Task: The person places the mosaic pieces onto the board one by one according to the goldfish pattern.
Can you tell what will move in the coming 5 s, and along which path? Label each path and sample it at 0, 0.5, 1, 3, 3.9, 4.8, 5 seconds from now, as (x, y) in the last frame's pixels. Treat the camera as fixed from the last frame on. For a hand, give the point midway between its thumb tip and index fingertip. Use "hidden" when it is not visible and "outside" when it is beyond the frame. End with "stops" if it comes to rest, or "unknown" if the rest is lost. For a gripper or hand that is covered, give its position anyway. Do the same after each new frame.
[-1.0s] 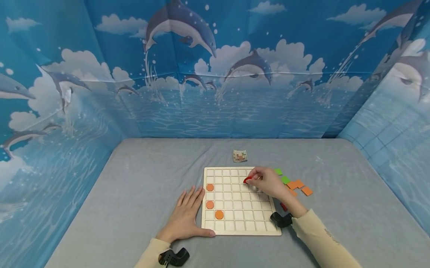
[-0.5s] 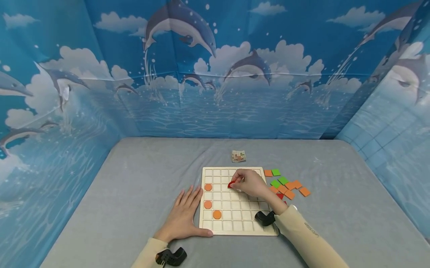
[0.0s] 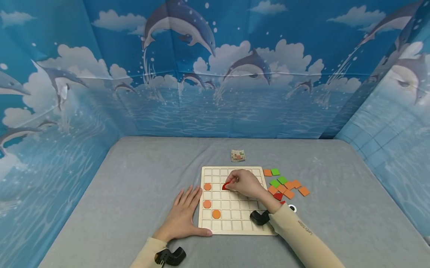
right hand: (233, 186) (232, 185) (232, 185) (246, 180) (273, 172) (274, 175) (275, 175)

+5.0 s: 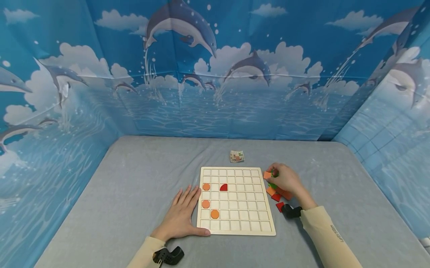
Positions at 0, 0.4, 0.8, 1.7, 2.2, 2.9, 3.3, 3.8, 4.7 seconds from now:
orange square tile: (267, 175) (267, 176) (268, 177) (264, 177) (248, 186) (229, 194) (225, 194) stops
right hand: (273, 176) (274, 176) (276, 177) (270, 177) (254, 186) (237, 194) (233, 194) stops

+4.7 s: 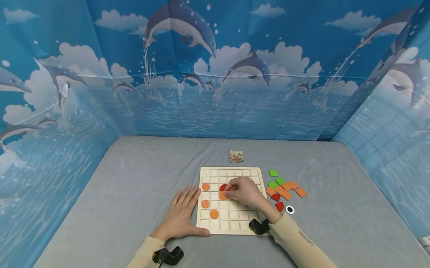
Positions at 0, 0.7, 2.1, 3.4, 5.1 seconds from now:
right hand: (231, 194) (232, 194) (245, 193) (277, 193) (277, 191)

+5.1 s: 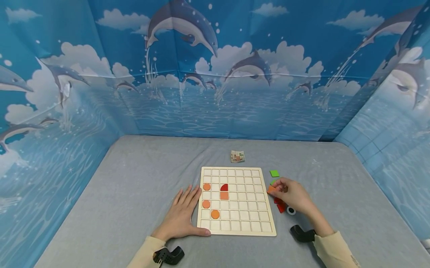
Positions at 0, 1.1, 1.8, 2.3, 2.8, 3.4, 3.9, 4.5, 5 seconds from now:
orange square tile: (271, 190) (239, 193) (233, 195) stops
right hand: (278, 191) (246, 193) (241, 194) (241, 194) (241, 195) (243, 196) (254, 194) (278, 191) (293, 196)

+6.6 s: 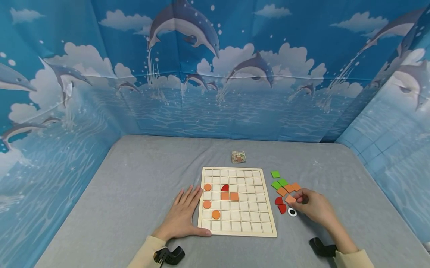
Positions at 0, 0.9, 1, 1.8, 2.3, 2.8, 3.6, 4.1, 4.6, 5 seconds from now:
orange square tile: (290, 199) (291, 201) (290, 200) (272, 194) (253, 195) (245, 195) stops
right hand: (299, 203) (299, 203) (298, 202) (280, 195) (262, 195) (253, 194) (251, 195) stops

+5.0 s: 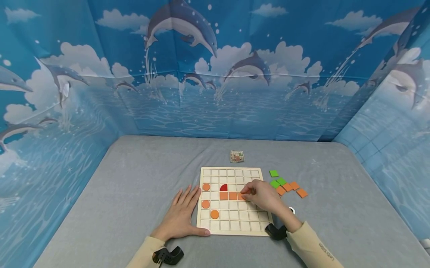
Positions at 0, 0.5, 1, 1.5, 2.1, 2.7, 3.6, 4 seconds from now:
round black-and-white eye tile: (292, 211) (292, 211) (292, 211) (292, 211) (292, 211) (291, 213) (290, 215) (276, 209)
right hand: (249, 196) (249, 198) (259, 198) (280, 204) (290, 213) (296, 217) (295, 216) (282, 208)

